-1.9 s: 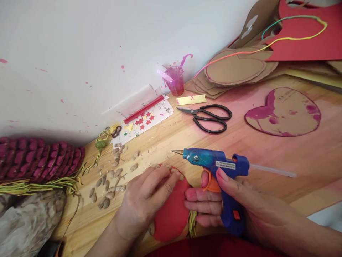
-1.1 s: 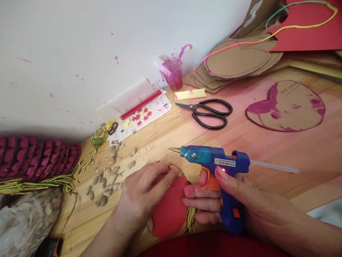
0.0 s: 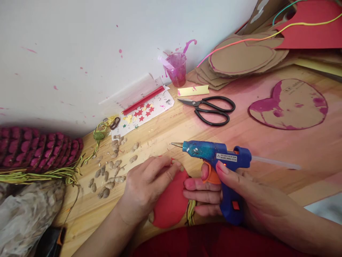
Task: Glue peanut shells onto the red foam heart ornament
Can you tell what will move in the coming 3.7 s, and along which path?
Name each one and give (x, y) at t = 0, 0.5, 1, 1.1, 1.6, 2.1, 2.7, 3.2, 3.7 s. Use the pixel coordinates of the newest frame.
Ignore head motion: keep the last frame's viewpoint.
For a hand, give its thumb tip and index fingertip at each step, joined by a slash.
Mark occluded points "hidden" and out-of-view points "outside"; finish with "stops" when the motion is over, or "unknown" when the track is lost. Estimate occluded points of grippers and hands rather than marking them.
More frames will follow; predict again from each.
blue hot glue gun: (222, 158) (222, 159) (225, 161) (226, 161) (228, 162) stops
left hand: (170, 173)/(178, 166) (166, 174)/(178, 165) (163, 188)/(181, 170) (165, 189)/(182, 170) (165, 189)/(181, 170) (169, 190)/(180, 170) (173, 189)/(177, 169) (169, 191)/(178, 171) (173, 191)/(182, 171)
right hand: (213, 164)/(200, 175) (212, 165)/(204, 176) (215, 163)/(207, 175) (215, 164)/(208, 174) (225, 163)/(212, 177) (223, 163)/(211, 176) (220, 170)/(207, 163) (223, 166)/(212, 178) (223, 171)/(212, 180)

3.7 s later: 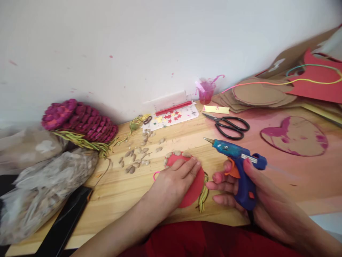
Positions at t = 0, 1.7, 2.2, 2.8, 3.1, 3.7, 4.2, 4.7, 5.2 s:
blue hot glue gun: (242, 158) (234, 159) (256, 167) (248, 173) (228, 177) (247, 167) (263, 172) (256, 152) (268, 148)
red foam heart ornament: (186, 182) (163, 203) (178, 185) (174, 173) (175, 173) (180, 170) (191, 169) (192, 164) (192, 163)
left hand: (191, 178)/(201, 165) outside (170, 212)/(167, 185) (157, 191)/(161, 177) (156, 190)/(163, 177) (189, 188)/(171, 154) (175, 176)/(190, 149) (192, 180)/(199, 143) (183, 177)/(186, 165)
right hand: (237, 162)/(227, 170) (238, 158)/(226, 170) (250, 166)/(238, 176) (241, 174)/(229, 183) (226, 180)/(216, 186) (239, 168)/(229, 177) (258, 172)/(247, 189) (250, 152)/(239, 163) (259, 147)/(247, 153)

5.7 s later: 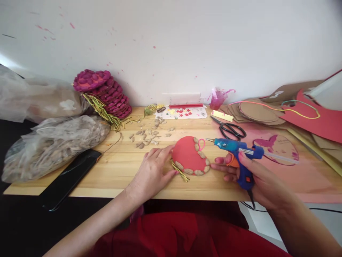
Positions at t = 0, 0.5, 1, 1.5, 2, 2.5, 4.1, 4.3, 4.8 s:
blue hot glue gun: (242, 152) (237, 155) (235, 157) (238, 159) (236, 160) (240, 158) (238, 148) (234, 145) (236, 145)
red foam heart ornament: (189, 156) (187, 160) (183, 162) stops
left hand: (175, 168)/(175, 146) (164, 168)/(172, 161) (148, 167)/(159, 165) (159, 161)/(164, 156) (157, 159)/(159, 162) (144, 151)/(143, 153) (135, 143)/(137, 144) stops
right hand: (234, 152)/(227, 155) (231, 157)/(223, 161) (231, 159)/(223, 165) (233, 159)/(224, 164) (232, 160)/(220, 166) (231, 161)/(220, 162) (232, 153)/(230, 151) (231, 149)/(225, 153) (234, 147)/(225, 153)

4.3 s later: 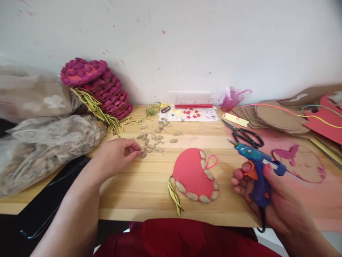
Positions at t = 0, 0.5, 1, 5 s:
peanut shell: hidden hidden (153, 162) (164, 160)
left hand: (138, 152)/(138, 153) (139, 152)/(137, 153) (157, 167)/(157, 168) (128, 137)/(131, 139)

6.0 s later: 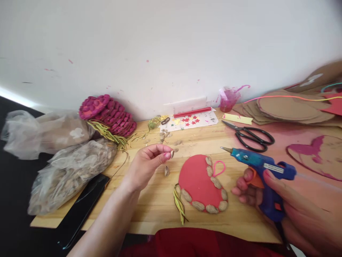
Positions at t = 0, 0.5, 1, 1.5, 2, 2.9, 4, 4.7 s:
small peanut shell piece: (172, 153) (188, 154) (201, 154) (198, 151) (198, 154) stops
left hand: (171, 155)/(170, 153) (201, 154)/(203, 156) (199, 151)/(202, 150) (195, 149)/(198, 149) (195, 154)/(202, 151) (198, 153)/(203, 154) (195, 149)/(202, 147) (195, 152)/(202, 151)

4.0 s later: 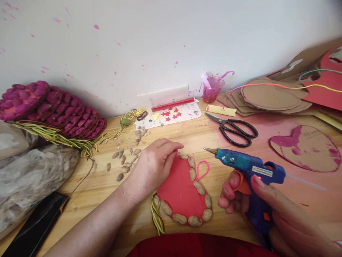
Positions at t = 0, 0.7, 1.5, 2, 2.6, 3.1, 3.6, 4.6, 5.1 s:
blue hot glue gun: (255, 170) (256, 170) (256, 170) (258, 170) (259, 174) outside hidden outside outside
small peanut shell piece: (180, 153) (181, 155) hidden hidden (183, 154) (179, 174) (184, 192) (185, 196) (186, 197)
left hand: (175, 151)/(183, 148) (176, 154)/(184, 152) (182, 157)/(186, 157) (181, 158)/(184, 158) (180, 155)/(180, 153) (180, 183)/(177, 171) (181, 203)/(180, 181) (185, 210)/(180, 183) (184, 209)/(182, 184)
right hand: (248, 176)/(239, 183) (246, 176)/(241, 185) (249, 175)/(242, 186) (252, 178)/(248, 191) (252, 177)/(238, 188) outside outside outside outside

